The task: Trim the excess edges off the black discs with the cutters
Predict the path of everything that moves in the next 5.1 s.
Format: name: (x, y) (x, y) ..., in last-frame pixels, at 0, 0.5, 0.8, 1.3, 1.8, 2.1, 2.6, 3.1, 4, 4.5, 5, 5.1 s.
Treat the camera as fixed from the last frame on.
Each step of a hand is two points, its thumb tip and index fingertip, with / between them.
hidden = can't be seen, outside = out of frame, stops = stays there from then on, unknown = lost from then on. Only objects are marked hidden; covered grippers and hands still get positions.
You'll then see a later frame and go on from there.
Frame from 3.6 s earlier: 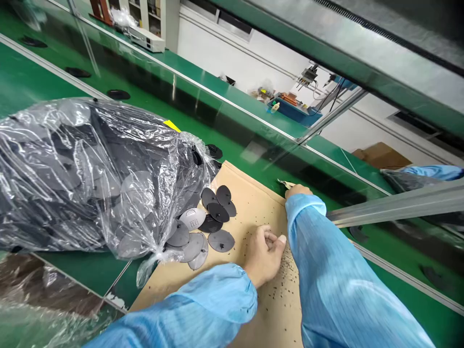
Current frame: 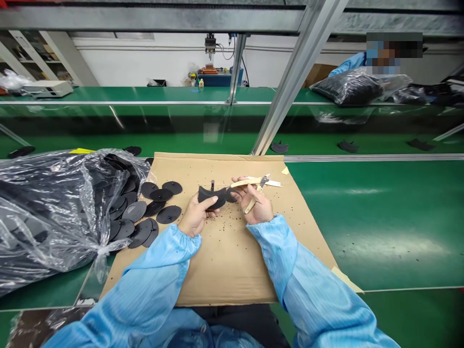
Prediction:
cream-handled cutters: (254, 185) (238, 195) (231, 198) (229, 199) (229, 202) (233, 198) (228, 209) (224, 204) (220, 210) (224, 206) (239, 193) (237, 194)
curved black plastic part: (212, 198) (205, 195) (204, 198) (204, 200) (204, 200) (204, 198) (211, 189) (204, 199) (207, 203) (207, 201) (210, 190) (207, 189)
left hand: (218, 197)/(214, 195) (208, 194)/(206, 191) (206, 191)/(207, 194) (206, 193)/(208, 196) (206, 193)/(207, 196) (207, 195)/(207, 194) (211, 191)/(206, 192) (207, 191)/(207, 188) (211, 194)/(212, 193) (209, 193)/(211, 190) (209, 192)/(204, 189) (209, 193)/(204, 190)
right hand: (248, 183)/(242, 180) (232, 194)/(230, 192) (230, 198)/(229, 197) (230, 201)/(229, 202) (229, 204)/(230, 207) (228, 201)/(228, 205) (218, 210)/(215, 208) (225, 207)/(221, 200) (228, 214)/(224, 211) (223, 209)/(223, 213) (237, 196)/(234, 188) (237, 197)/(232, 189)

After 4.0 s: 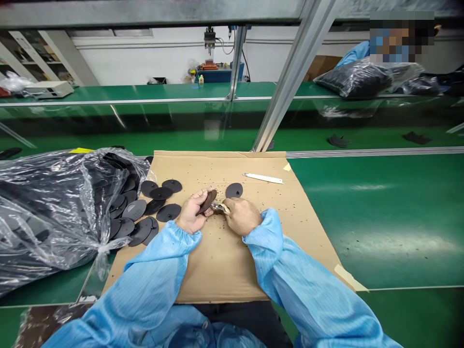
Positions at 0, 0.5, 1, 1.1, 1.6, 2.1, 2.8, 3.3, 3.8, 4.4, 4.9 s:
cream-handled cutters: (220, 208) (224, 204) (240, 191) (238, 192) (245, 188) (245, 191) (240, 190) (243, 188) (240, 198) (236, 203) (243, 191)
curved black plastic part: (207, 201) (207, 199) (210, 188) (207, 186) (200, 188) (207, 192) (208, 195) (211, 199) (216, 197) (214, 199) (209, 193)
black plastic disc: (234, 190) (234, 190) (233, 192) (233, 193) (235, 191) (224, 198) (220, 197) (223, 201) (218, 196) stops
left hand: (211, 191)/(212, 190) (208, 191)/(211, 188) (208, 190)/(204, 187) (209, 191)/(203, 188) (206, 189)/(204, 189) (220, 198)/(216, 186) (220, 197)/(219, 189) (222, 202)/(222, 193) (215, 194)/(217, 196) (218, 194)/(218, 193) (212, 190)/(207, 186)
right hand: (229, 212)/(225, 209) (224, 207)/(224, 211) (238, 194)/(235, 185) (237, 195)/(233, 187) (239, 193)/(237, 187) (231, 193)/(230, 197) (224, 197)/(226, 193) (222, 202)/(231, 196) (223, 199)/(222, 196) (224, 198)/(221, 198) (228, 192)/(227, 189)

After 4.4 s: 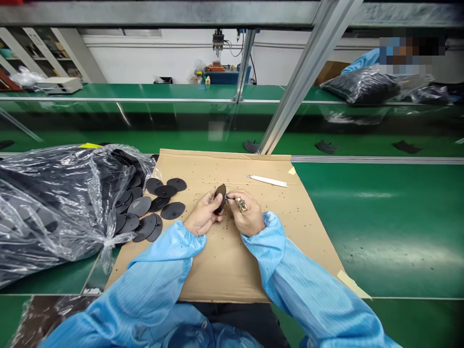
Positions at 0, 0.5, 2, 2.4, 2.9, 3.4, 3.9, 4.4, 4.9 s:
cream-handled cutters: (241, 204) (248, 193) (202, 126) (238, 143) (245, 136) (235, 188) (248, 189) (233, 202) (233, 198)
curved black plastic part: (219, 199) (213, 193) (190, 127) (182, 147) stops
black plastic disc: (221, 198) (222, 195) (192, 126) (182, 147) stops
curved black plastic part: (251, 147) (251, 147) hidden hidden (233, 138) (193, 184) (218, 197) (211, 192) (208, 194)
left hand: (224, 195)/(223, 194) (218, 191)/(213, 186) (222, 190)/(219, 188) (231, 196)/(229, 192) (234, 199)/(232, 196) (220, 188)/(220, 190) (224, 200)/(220, 193) (211, 186)/(214, 187) (208, 189)/(210, 190)
right hand: (230, 199)/(226, 199) (233, 193)/(232, 190) (199, 135)/(200, 129) (236, 149)/(240, 145) (242, 143)/(245, 140) (224, 186)/(227, 184) (235, 191)/(236, 186) (223, 202)/(224, 198) (227, 196)/(227, 195)

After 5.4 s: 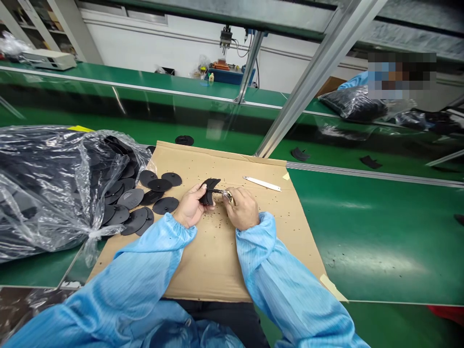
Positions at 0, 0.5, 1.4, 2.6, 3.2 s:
cream-handled cutters: (228, 196) (228, 197) (222, 198) (219, 201) (236, 196)
left hand: (207, 186)/(208, 187) (206, 183)/(207, 184) (205, 184)/(210, 180) (213, 189)/(218, 183) (196, 178)/(207, 181)

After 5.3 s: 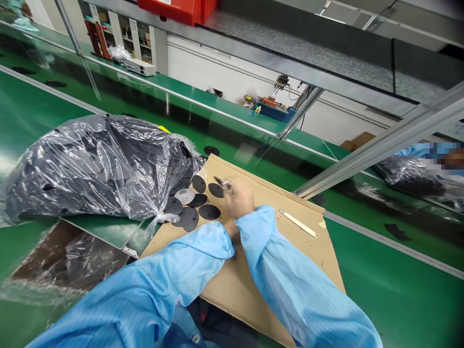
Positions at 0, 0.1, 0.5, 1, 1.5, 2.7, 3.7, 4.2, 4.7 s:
cream-handled cutters: (225, 186) (271, 190) (294, 227) (283, 225) (282, 226) (287, 225) (278, 234) (282, 229) (278, 233)
curved black plastic part: hidden (249, 209) (254, 209) (257, 216) (255, 216) (257, 221) (261, 223) (257, 215) (260, 221)
black plastic disc: (220, 181) (256, 182) (275, 216) (268, 220) (266, 220) (269, 226) (266, 222) (263, 217) (263, 223)
right hand: (228, 187)/(224, 183) (258, 187)/(258, 184) (280, 219)/(280, 219) (273, 220)/(272, 220) (271, 221)/(270, 220) (267, 223)/(272, 223) (270, 228)/(266, 224) (273, 222)/(266, 218) (272, 224)/(263, 219)

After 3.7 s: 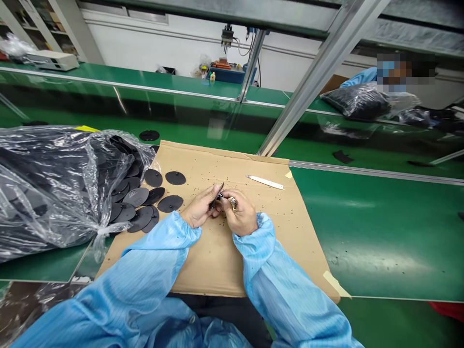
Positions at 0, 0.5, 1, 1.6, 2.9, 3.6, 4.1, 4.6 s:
cream-handled cutters: (233, 202) (238, 196) (237, 200) (237, 202) (251, 175) (235, 142) (237, 138) (240, 133)
curved black plastic part: (217, 197) (212, 190) (218, 195) (221, 200) (229, 176) (195, 143) stops
black plastic disc: (219, 194) (217, 191) (220, 195) (223, 199) (233, 176) (195, 143) stops
curved black plastic part: (279, 152) (279, 152) (279, 152) (279, 152) (279, 152) hidden hidden (231, 137)
left hand: (219, 185)/(225, 194) (221, 191)/(213, 180) (209, 197)/(212, 195) (210, 201)/(218, 200) (221, 189)/(215, 185) (226, 192)/(224, 189) (227, 192)/(227, 191) (217, 183)/(220, 187)
right hand: (224, 199)/(220, 196) (227, 192)/(224, 190) (227, 194)/(223, 192) (228, 196)/(225, 192) (234, 173)/(239, 173) (232, 147)/(236, 145) unknown

